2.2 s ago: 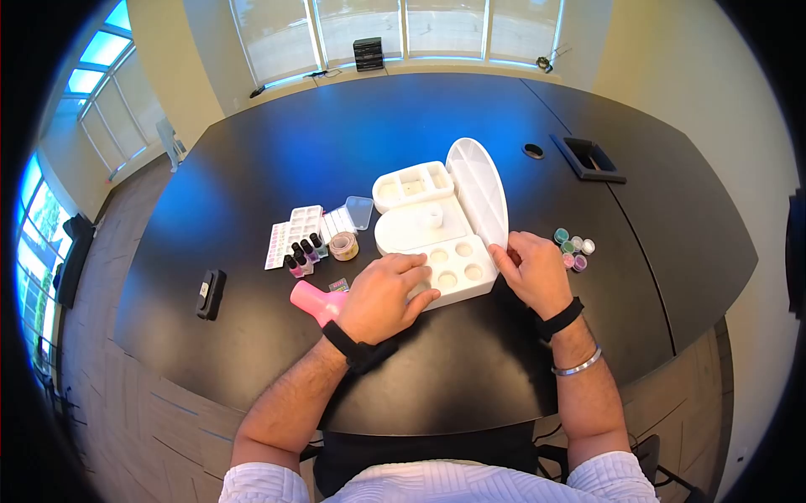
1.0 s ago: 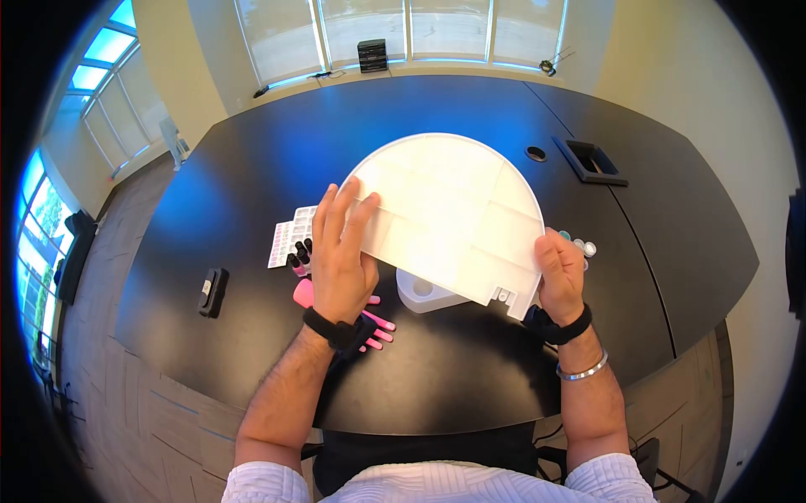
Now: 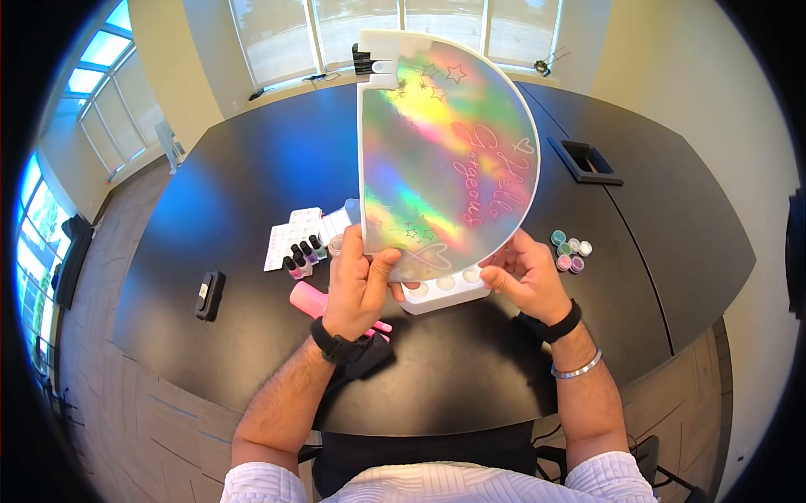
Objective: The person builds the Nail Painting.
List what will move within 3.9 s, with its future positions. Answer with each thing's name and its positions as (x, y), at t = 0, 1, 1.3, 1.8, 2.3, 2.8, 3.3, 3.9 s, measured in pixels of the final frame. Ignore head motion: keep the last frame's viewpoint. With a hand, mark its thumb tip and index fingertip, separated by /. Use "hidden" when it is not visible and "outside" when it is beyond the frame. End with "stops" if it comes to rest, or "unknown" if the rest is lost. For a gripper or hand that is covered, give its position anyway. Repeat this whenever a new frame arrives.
semicircular holographic backdrop panel: (443, 153) (535, 181) (523, 200) (527, 210) (513, 208) (492, 209) (485, 209) (474, 201)
white nail station organizer base: (441, 289) (441, 289) (441, 289) (457, 246) (456, 253) (454, 253) (437, 252) (458, 273)
left hand: (394, 246)/(388, 229) (419, 272)/(417, 257) (422, 274)/(420, 259) (432, 302)/(424, 283) (434, 314)/(423, 304) (436, 315)/(424, 306) (435, 312)/(421, 306) (417, 265)/(410, 239)
right hand: (482, 261)/(486, 244) (575, 205)/(571, 201) (550, 210)/(563, 205) (524, 219)/(539, 208) (506, 233)/(527, 189) (500, 246)/(514, 190) (501, 248)/(518, 191) (535, 233)/(548, 198)

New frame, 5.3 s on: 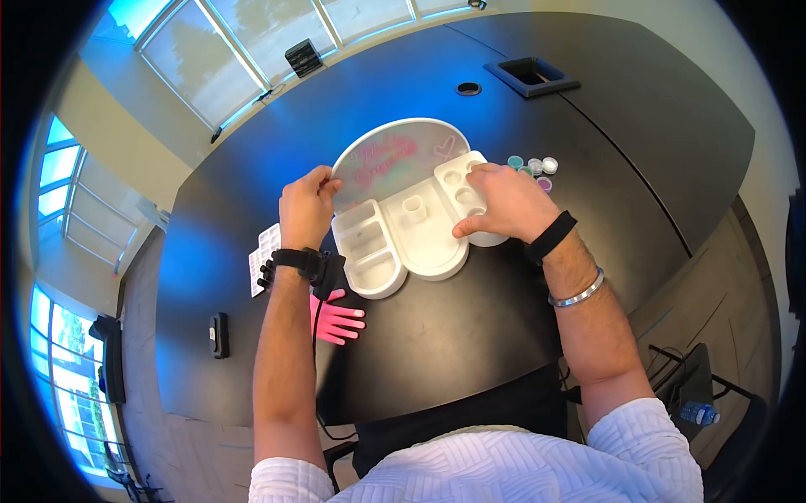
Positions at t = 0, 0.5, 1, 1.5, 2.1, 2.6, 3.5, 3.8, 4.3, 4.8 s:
teal glitter pot: (515, 162) (515, 162) (515, 162) (515, 162) (515, 162) (515, 162) (457, 174) (458, 181) (445, 180) (443, 181)
left hand: (335, 178)/(332, 176) (335, 181)/(332, 177) (336, 179)/(333, 179) (337, 179)/(333, 180) (334, 178)/(329, 172) (288, 167)/(279, 157) (315, 190)/(309, 178) (321, 191)/(314, 181) (329, 193)/(321, 183) (332, 195)/(324, 185)
right hand: (459, 230)/(478, 187) (458, 233)/(481, 188) (457, 235)/(466, 120) (461, 232)/(469, 130) (517, 140)/(521, 129) (525, 159)/(526, 144) (461, 179)/(458, 166) (463, 189)/(460, 176) (461, 193)/(446, 176) (462, 196)/(444, 176)

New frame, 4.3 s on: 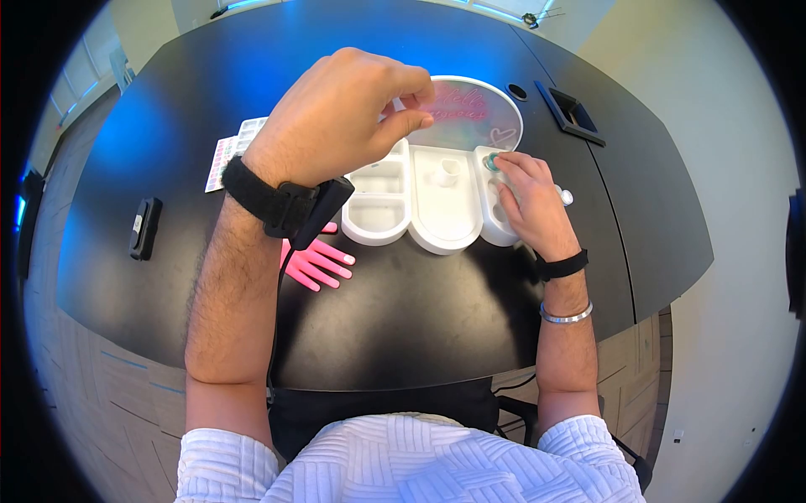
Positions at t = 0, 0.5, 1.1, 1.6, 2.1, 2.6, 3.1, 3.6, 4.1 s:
teal glitter pot: (491, 162) (490, 163) (494, 165) (494, 183) stops
purple glitter pot: hidden hidden hidden hidden hidden (557, 213) (562, 195) (514, 180) (500, 164)
left hand: (424, 112)/(417, 96) (425, 116)/(418, 100) (424, 118)/(417, 102) (423, 117)/(416, 101) (423, 117)/(421, 101) (444, 144)/(443, 126) (451, 155)/(455, 141) (458, 173)/(457, 156) (456, 176)/(455, 161)
right hand: (504, 183)/(498, 159) (503, 186)/(497, 159) (502, 186)/(500, 162) (501, 191)/(504, 181) (505, 190)/(508, 184) (563, 204)/(568, 196) (563, 199)/(566, 193) (518, 183)/(518, 178) (516, 186)/(504, 167)

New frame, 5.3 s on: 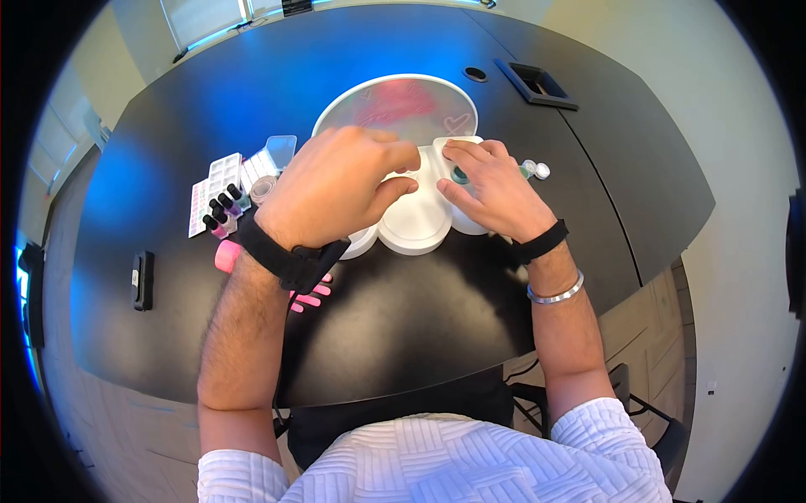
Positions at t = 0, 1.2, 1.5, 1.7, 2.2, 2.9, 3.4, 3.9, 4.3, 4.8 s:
silver glitter pot: (529, 166) (529, 166) (529, 165) (529, 169) (486, 178) (467, 200) stops
right hand: (444, 182)/(449, 150) (554, 168)/(547, 157) (538, 170)/(529, 156) (535, 170)/(525, 159) (494, 180)/(494, 167) (476, 203)/(471, 195) (476, 201)/(471, 196) (519, 152)/(524, 150) (536, 151)/(536, 143) (513, 173)/(522, 155)

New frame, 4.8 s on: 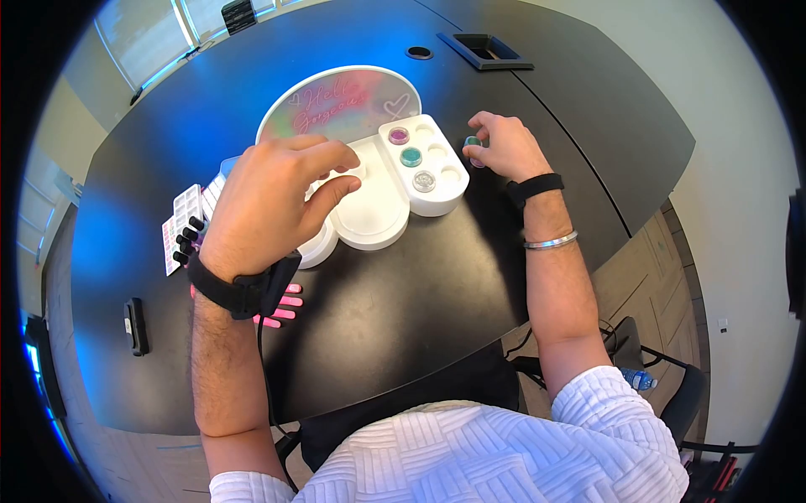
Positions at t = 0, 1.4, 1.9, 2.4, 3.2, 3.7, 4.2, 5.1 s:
green glitter pot: (472, 143) (441, 139) (440, 142) (437, 148) stops
pink glitter pot: (477, 161) hidden hidden hidden (483, 157) (429, 129) stops
right hand: (470, 145)/(476, 125) (444, 146)/(443, 132) (443, 148)/(442, 135) (443, 150)/(440, 138) (476, 154)/(480, 142) (437, 129)/(434, 122) (449, 140)/(423, 126) (481, 140)/(480, 130)

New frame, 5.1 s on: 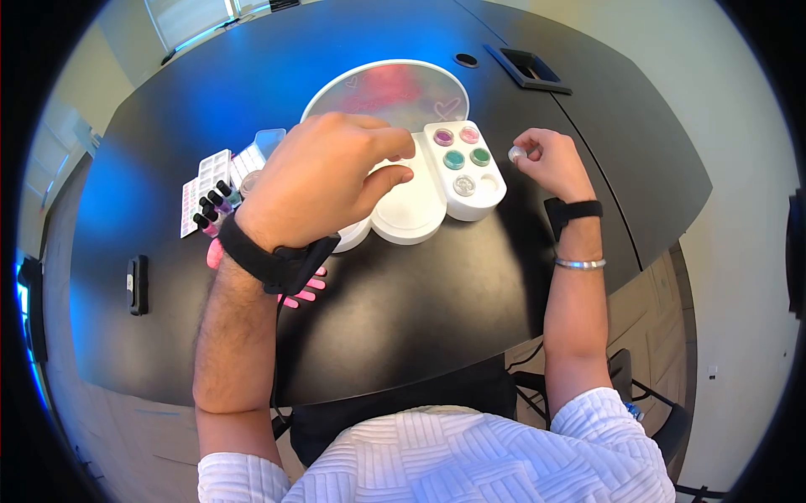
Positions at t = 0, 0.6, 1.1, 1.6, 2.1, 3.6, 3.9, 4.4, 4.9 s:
pink practice hand: (298, 287) (298, 287) (298, 287) (298, 287) (269, 272) (433, 167) (433, 168) (433, 164) (427, 163)
white glitter pot: (518, 153) (491, 181) (492, 183) (495, 182) (495, 182) hidden hidden hidden hidden
left hand: (400, 168)/(398, 152) (399, 170)/(395, 155) (400, 170)/(393, 154) (310, 174)/(304, 157) (236, 273)/(238, 244) (373, 135)/(411, 120) (387, 128)/(415, 125) (380, 164)/(421, 142) (377, 162)/(404, 141)
right hand: (520, 155)/(520, 145) (492, 184)/(494, 167) (488, 183)/(495, 169) (487, 136)/(507, 148) (487, 138)/(507, 146) (486, 143)/(501, 151) stops

